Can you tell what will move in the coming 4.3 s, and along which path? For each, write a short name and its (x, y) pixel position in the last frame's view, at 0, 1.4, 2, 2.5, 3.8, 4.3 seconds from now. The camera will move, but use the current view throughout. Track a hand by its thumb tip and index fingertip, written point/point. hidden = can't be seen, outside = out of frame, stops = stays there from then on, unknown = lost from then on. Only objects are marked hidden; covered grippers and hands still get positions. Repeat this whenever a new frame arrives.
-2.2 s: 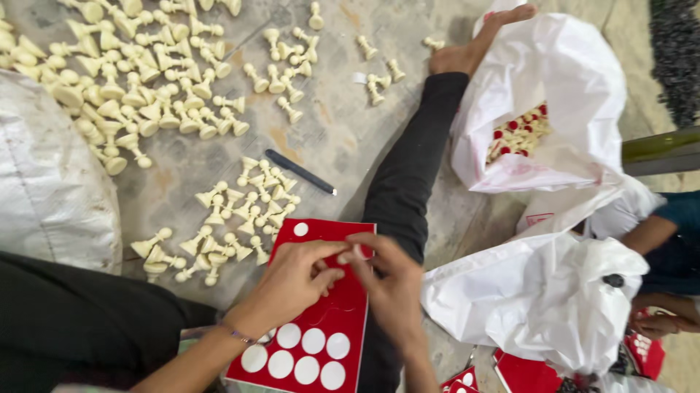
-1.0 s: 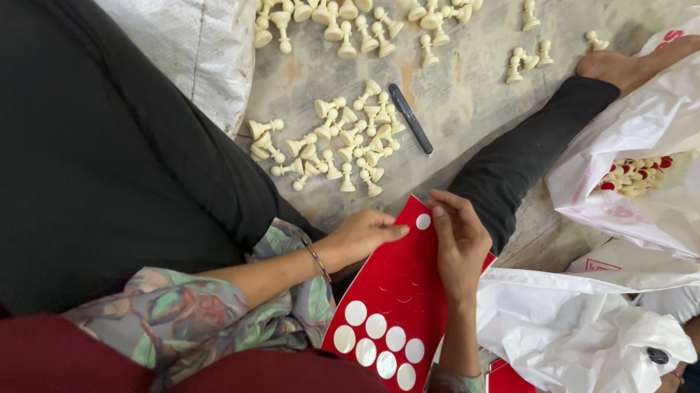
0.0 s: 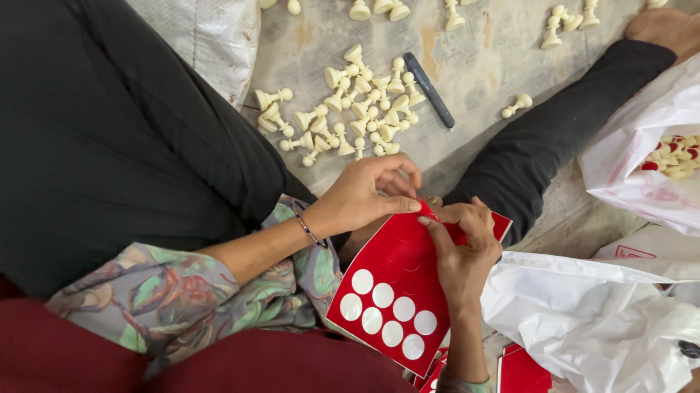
red felt sticker sheet: (407, 286) (402, 284) (398, 276) (386, 272) stops
cream chess pawn: (385, 145) (384, 158) (404, 172) (422, 184) (415, 191) (430, 201)
red felt dot: hidden hidden hidden (423, 189) (416, 189) (424, 204)
left hand: (415, 208)/(418, 192) (374, 173)/(386, 167) (397, 166)/(411, 162) (413, 180)/(429, 174) (409, 188)/(420, 184) (409, 205)/(422, 186)
right hand: (426, 215)/(437, 212) (414, 214)/(420, 209) (431, 199)/(433, 196) (430, 189)/(430, 185) (412, 189)/(425, 184) (452, 206)/(455, 200)

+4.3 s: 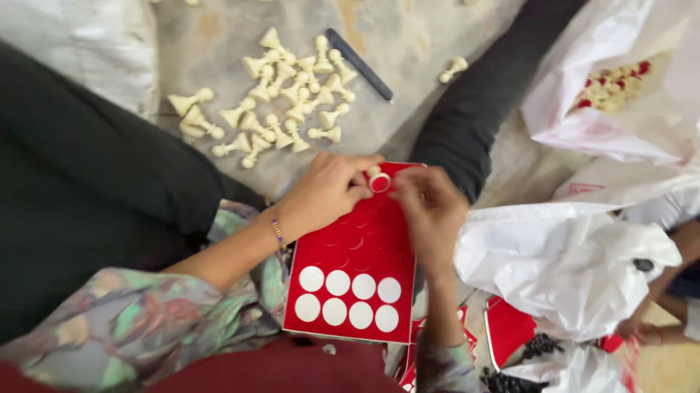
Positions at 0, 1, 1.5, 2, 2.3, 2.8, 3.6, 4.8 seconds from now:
red felt sticker sheet: (352, 257) (357, 239) (369, 222) (360, 240) (357, 251) (355, 256) (357, 257) (346, 257)
cream chess pawn: (325, 133) (325, 133) (325, 133) (325, 133) (325, 133) (325, 133) (325, 133) (337, 147)
left hand: (365, 187)/(374, 166) (326, 196)/(302, 158) (350, 160)/(358, 153) (365, 160)/(379, 171) (369, 176)/(362, 146) (376, 168)/(372, 165) (373, 165)/(366, 167) (326, 145)/(343, 140)
right hand: (405, 180)/(408, 173) (463, 117)/(466, 108) (394, 162)/(396, 135) (372, 185)/(381, 156) (381, 183)/(386, 177) (386, 182)/(390, 177) (385, 182)/(383, 175) (371, 170)/(374, 168)

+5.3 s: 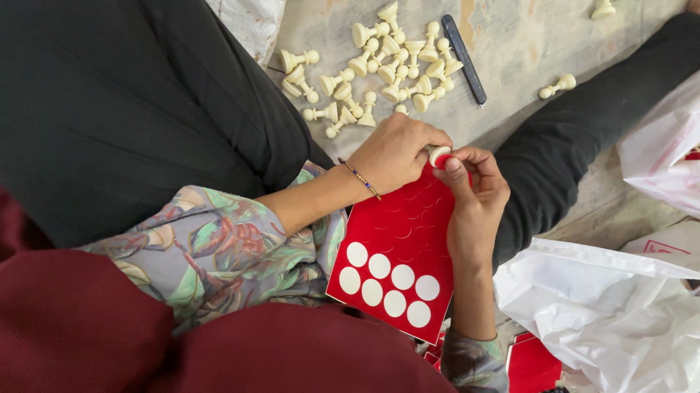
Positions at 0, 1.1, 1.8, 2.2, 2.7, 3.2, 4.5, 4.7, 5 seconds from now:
red felt sticker sheet: (400, 249) (396, 249) (396, 250) (394, 248) (393, 246) (391, 247) (412, 232) (414, 230) (413, 244)
left hand: (428, 151)/(446, 149) (422, 153)/(448, 153) (423, 151)/(449, 149) (420, 152)/(448, 150) (421, 153)/(447, 148) (422, 162)/(441, 156) (407, 166)/(420, 125) (423, 164)/(442, 121) (436, 171)/(453, 132)
right hand: (451, 159)/(451, 157) (448, 164)/(452, 161) (456, 163)/(456, 160) (448, 161)/(450, 161) (445, 160)/(448, 160) (426, 166)/(448, 153) (438, 188)/(453, 147) (440, 198)/(460, 152) (418, 203)/(442, 166)

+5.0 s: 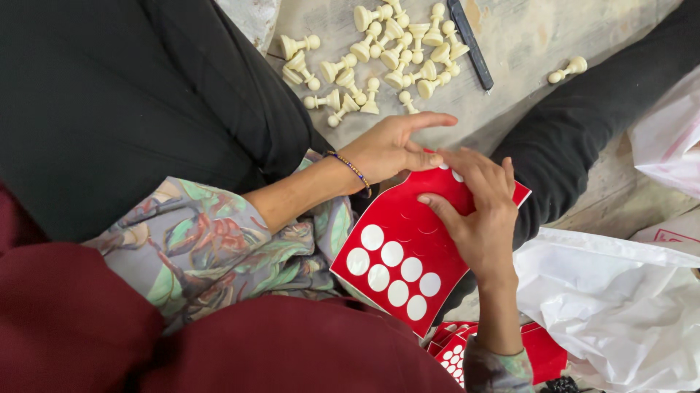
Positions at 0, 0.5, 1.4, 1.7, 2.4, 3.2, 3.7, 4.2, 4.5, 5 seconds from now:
red felt sticker sheet: (418, 238) (413, 238) (412, 246) (414, 249) (414, 251) (412, 240) (407, 235) stops
cream chess pawn: (409, 104) (409, 104) (409, 104) (409, 104) (409, 104) (437, 120) (451, 155) (448, 159) (448, 158) (457, 172)
left hand: (441, 163)/(460, 122) (441, 181)/(447, 169) (443, 173)/(445, 167) (443, 174)/(445, 168) (410, 170)/(419, 171) (430, 111)/(443, 109) (440, 146)/(463, 147) (441, 149)/(457, 149) (435, 157)/(446, 156) (446, 169)/(463, 140)
right hand: (423, 196)/(448, 158) (446, 186)/(460, 178) (463, 182)/(457, 179) (466, 183)/(458, 186) (468, 183)/(469, 183) (459, 165)/(463, 158) (463, 157)/(463, 154) (458, 153)/(461, 153) (447, 156)/(469, 146) (445, 174)/(458, 160)

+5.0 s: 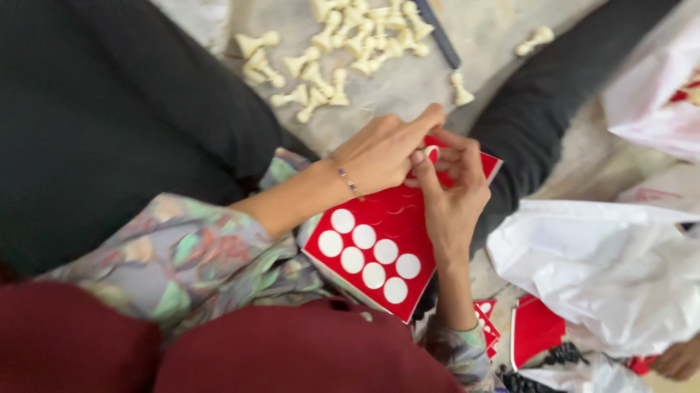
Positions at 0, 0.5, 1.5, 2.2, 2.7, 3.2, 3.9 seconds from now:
red felt sticker sheet: (388, 224) (408, 213) (393, 231) (406, 236) (395, 232) (388, 233) (376, 223)
cream chess pawn: (339, 87) (339, 87) (339, 87) (339, 87) (339, 87) (370, 98) (418, 114)
left hand: (424, 153)/(437, 122) (394, 150)/(376, 114) (417, 169)/(415, 130) (414, 172)/(415, 139) (405, 171)/(390, 143) (353, 99)/(358, 95) (415, 105)/(428, 103)
right hand: (424, 159)/(436, 143) (592, 148)/(614, 127) (418, 188)/(433, 170) (424, 195)/(430, 184) (432, 181)/(437, 174) (413, 169)/(420, 151) (432, 122)/(433, 120)

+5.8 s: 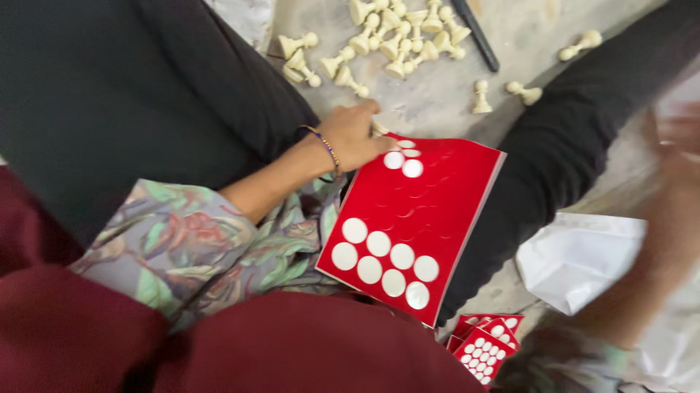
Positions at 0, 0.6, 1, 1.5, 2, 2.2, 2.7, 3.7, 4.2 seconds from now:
red felt sticker sheet: (409, 221) (426, 224) (421, 230) (425, 227) (422, 237) (414, 232) (417, 236) (414, 236) (411, 241)
cream chess pawn: (481, 97) (481, 97) (481, 97) (481, 97) (481, 97) (481, 97) (499, 116) (504, 150) (511, 152)
left hand: (398, 142)/(379, 104) (429, 188)/(485, 108) (431, 183)/(505, 130) (433, 181)/(495, 128) (428, 198)/(448, 163) (457, 149)/(460, 118) (490, 103)/(504, 103) (487, 143)/(505, 137) (489, 146)/(503, 143)
right hand: (634, 147)/(655, 133) (465, 191)/(488, 146) (473, 187)/(488, 177) (492, 180)/(501, 176) (494, 185)/(509, 180) (476, 185)/(489, 182) (524, 168)/(527, 166) (512, 150)/(516, 152) (508, 149)/(518, 148)

